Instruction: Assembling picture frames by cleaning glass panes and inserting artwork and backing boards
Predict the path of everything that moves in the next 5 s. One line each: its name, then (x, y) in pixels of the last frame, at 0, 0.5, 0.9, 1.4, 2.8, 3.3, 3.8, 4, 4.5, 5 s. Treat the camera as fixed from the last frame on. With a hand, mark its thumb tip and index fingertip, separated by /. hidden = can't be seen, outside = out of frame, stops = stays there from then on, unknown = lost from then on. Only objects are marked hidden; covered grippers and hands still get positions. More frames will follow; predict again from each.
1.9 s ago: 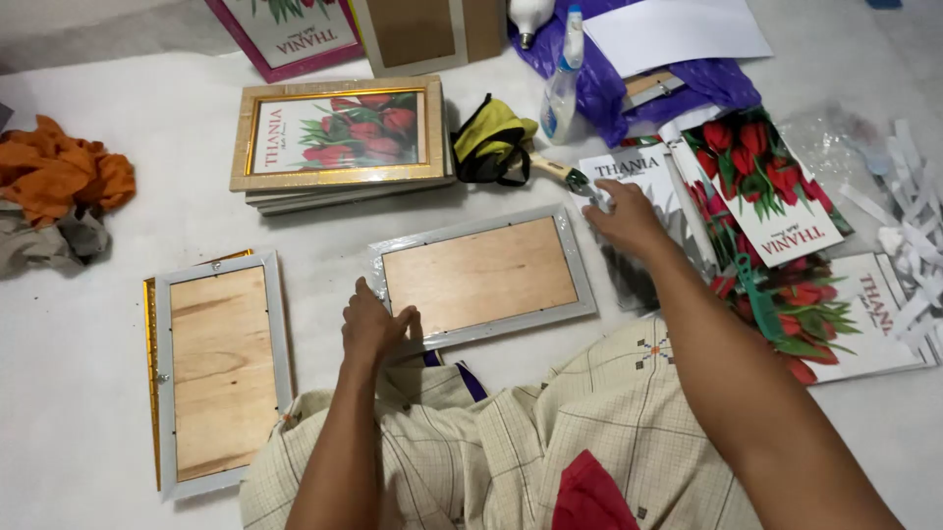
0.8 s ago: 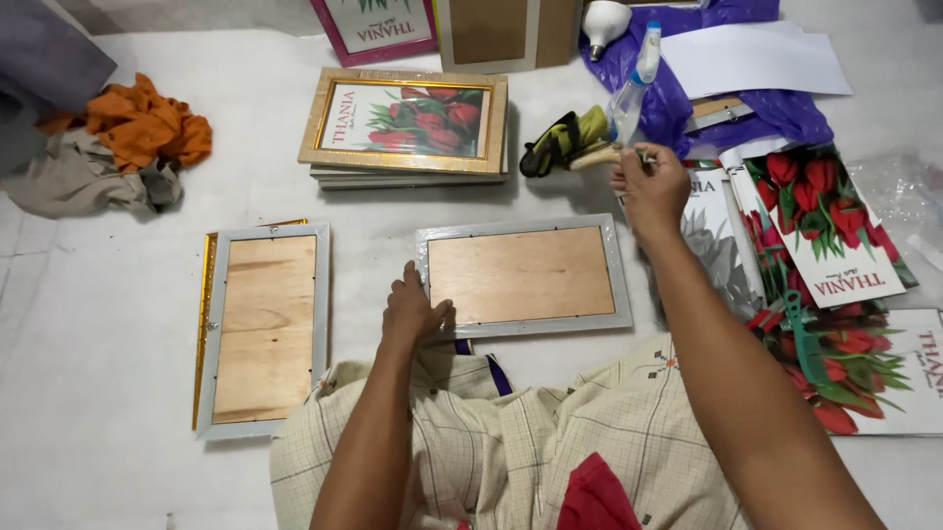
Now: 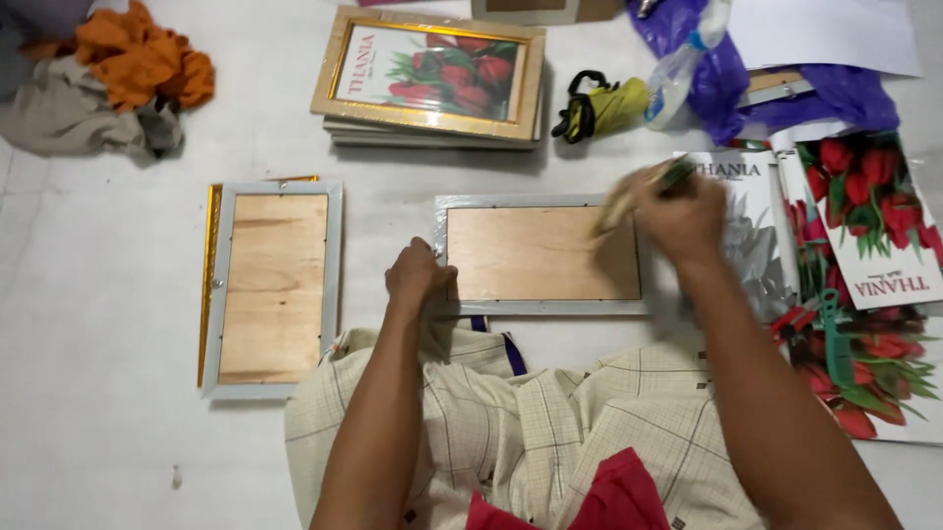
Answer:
wooden paintbrush with green tip: (631, 196) (623, 223) (532, 265) (538, 262) (659, 239) (706, 206) (719, 184) (733, 182) (708, 197) (693, 205)
right hand: (645, 182)/(652, 188) (622, 239)/(628, 224) (539, 269)/(538, 252) (551, 259)/(545, 241) (650, 215)/(670, 234) (714, 191)/(719, 200) (731, 178)/(728, 175) (763, 165)/(766, 171) (723, 236)/(742, 237) (678, 243)/(693, 230)

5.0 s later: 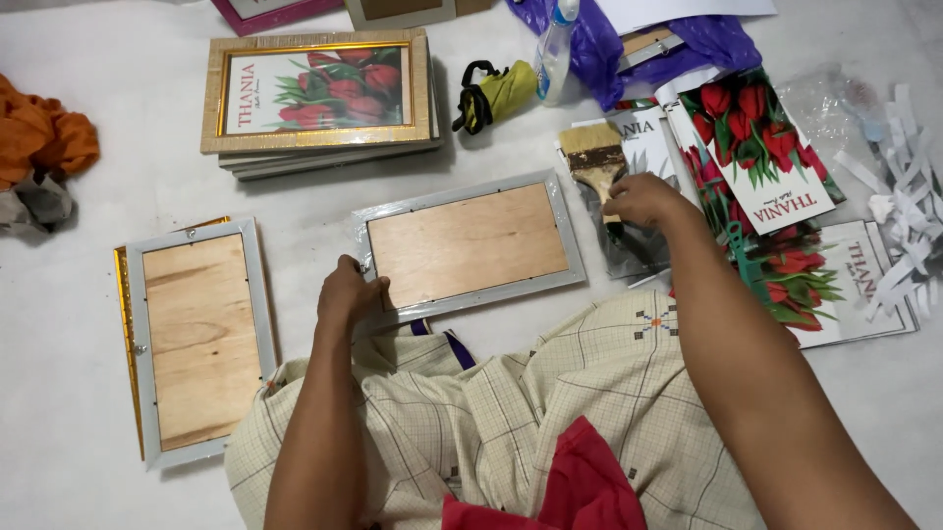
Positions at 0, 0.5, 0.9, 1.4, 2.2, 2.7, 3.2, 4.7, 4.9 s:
left hand: (384, 278)/(357, 272) (385, 283)/(357, 278) (378, 283)/(360, 270) (387, 285)/(370, 271) (391, 292)/(359, 274) (397, 279)/(377, 279) (394, 280)/(381, 283) (395, 283)/(370, 272) (393, 285)/(368, 271)
right hand: (597, 212)/(610, 196) (559, 228)/(576, 209) (564, 249)/(563, 229) (567, 247)/(554, 228) (564, 244)/(549, 230) (562, 232)/(549, 228) (550, 242)/(554, 235) (554, 230)/(568, 227) (549, 235)/(567, 228)

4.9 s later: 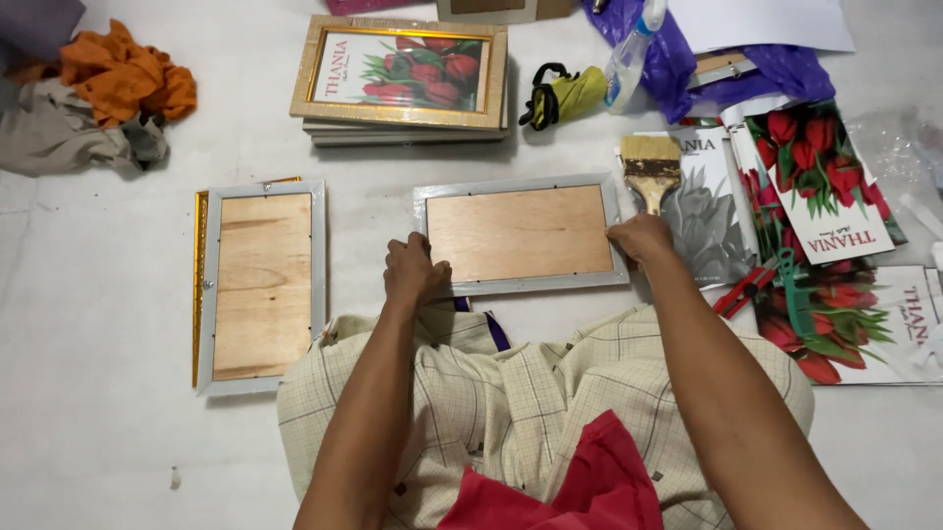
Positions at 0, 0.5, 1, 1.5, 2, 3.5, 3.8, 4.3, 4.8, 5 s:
silver picture frame: (519, 234) (519, 233) (523, 231) (525, 209) (514, 196) (436, 145) (421, 143) (389, 63) (397, 74) (403, 76)
left hand: (447, 265)/(425, 249) (445, 263)/(424, 247) (442, 244)/(416, 247) (433, 233)/(420, 233) (417, 215)/(409, 218) (434, 198)/(447, 218) (426, 207)/(433, 209) (393, 101)/(404, 111) (395, 104)/(403, 115) (399, 107)/(407, 119)
right hand: (603, 240)/(620, 237) (603, 234)/(620, 232) (602, 222)/(623, 221) (616, 196)/(630, 198) (613, 195)/(623, 174) (535, 192)/(561, 142) (537, 173)/(559, 149) (525, 266)/(533, 236) (533, 258)/(537, 232) (534, 256)/(538, 230)

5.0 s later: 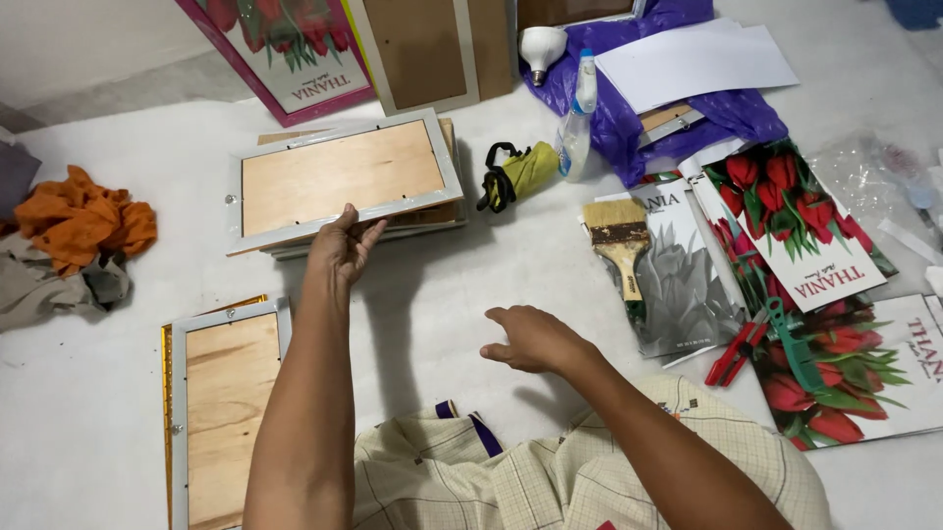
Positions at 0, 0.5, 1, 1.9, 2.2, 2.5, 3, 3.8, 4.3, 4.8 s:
silver picture frame: (233, 420) (233, 420) (233, 420) (233, 420) (233, 420) (233, 420) (233, 420) (233, 420) (212, 419) (187, 434)
plywood backing board with dark grain: (233, 420) (233, 420) (233, 420) (233, 420) (233, 420) (233, 420) (233, 420) (233, 420) (212, 419) (187, 434)
left hand: (345, 206)/(355, 215) (342, 209)/(350, 228) (428, 372)/(402, 343) (439, 407)/(402, 358) (440, 399)/(404, 352) (442, 391)/(410, 344) (446, 405)/(410, 352) (239, 508)/(248, 515) (236, 493)/(257, 492) (181, 508)/(200, 521)
right hand: (489, 349)/(493, 316) (488, 345)/(494, 314) (501, 357)/(506, 315) (506, 423)/(507, 330) (508, 418)/(509, 325) (510, 410)/(513, 327) stops

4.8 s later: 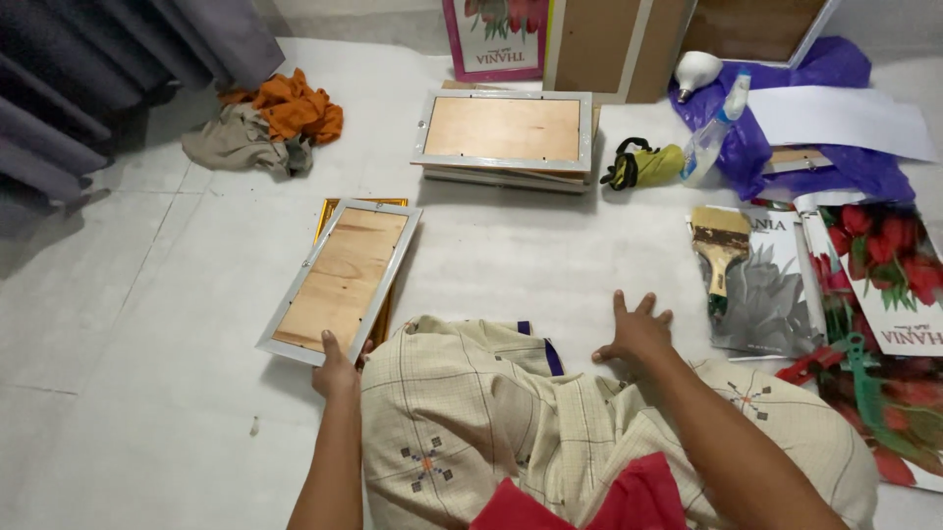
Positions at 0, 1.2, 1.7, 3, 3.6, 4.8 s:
silver picture frame: (342, 281) (593, 264) (586, 273) stops
plywood backing board with dark grain: (342, 281) (593, 264) (586, 273) stops
left hand: (322, 332)/(322, 354) (524, 257)/(489, 268) (510, 271)/(482, 288) (500, 271)/(481, 276) (494, 274)/(480, 282) (525, 322)/(524, 307)
right hand: (596, 356)/(620, 294) (680, 278)/(681, 273) (668, 300)/(670, 291) (661, 288)/(681, 285) (663, 286)/(673, 295) (617, 337)/(622, 323)

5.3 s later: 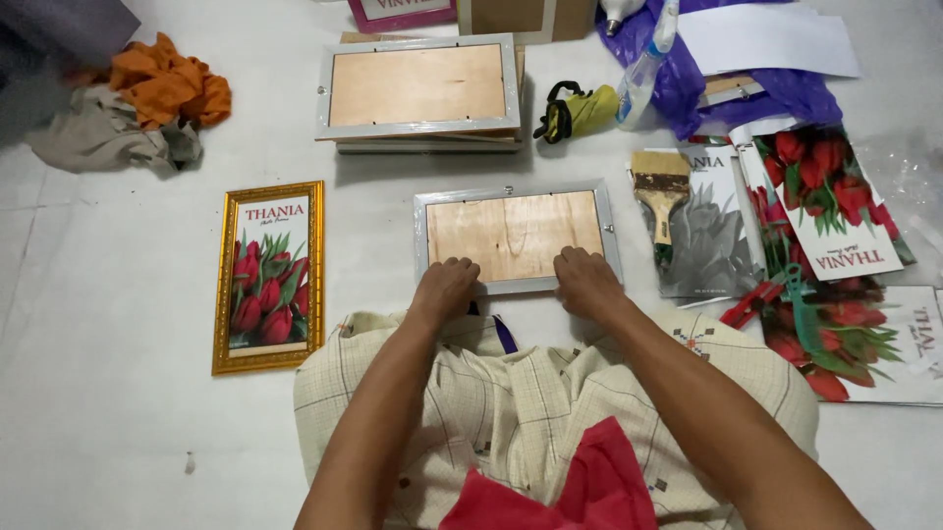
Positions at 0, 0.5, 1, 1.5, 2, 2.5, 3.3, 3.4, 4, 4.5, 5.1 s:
plywood backing board with dark grain: (516, 237) (514, 240) (513, 240) (515, 237) (516, 239) (514, 237) (517, 235) (518, 231) (551, 176) (524, 132) (463, 82)
left hand: (471, 293)/(469, 277) (456, 265)/(433, 252) (445, 264)/(425, 258) (437, 264)/(431, 271) (439, 264)/(436, 271) (437, 266)/(435, 270) (439, 265)/(427, 268) (436, 266)/(429, 270) (444, 211)/(456, 237) (440, 199)/(445, 202) (429, 139)/(401, 162)
right hand: (560, 291)/(562, 275) (605, 253)/(602, 250) (606, 256)/(599, 254) (594, 264)/(606, 261) (603, 259)/(607, 263) (598, 257)/(608, 260) (592, 246)/(601, 250) (586, 239)/(598, 240) (645, 199)/(641, 194) (675, 168)/(646, 184) (671, 176)/(644, 188)

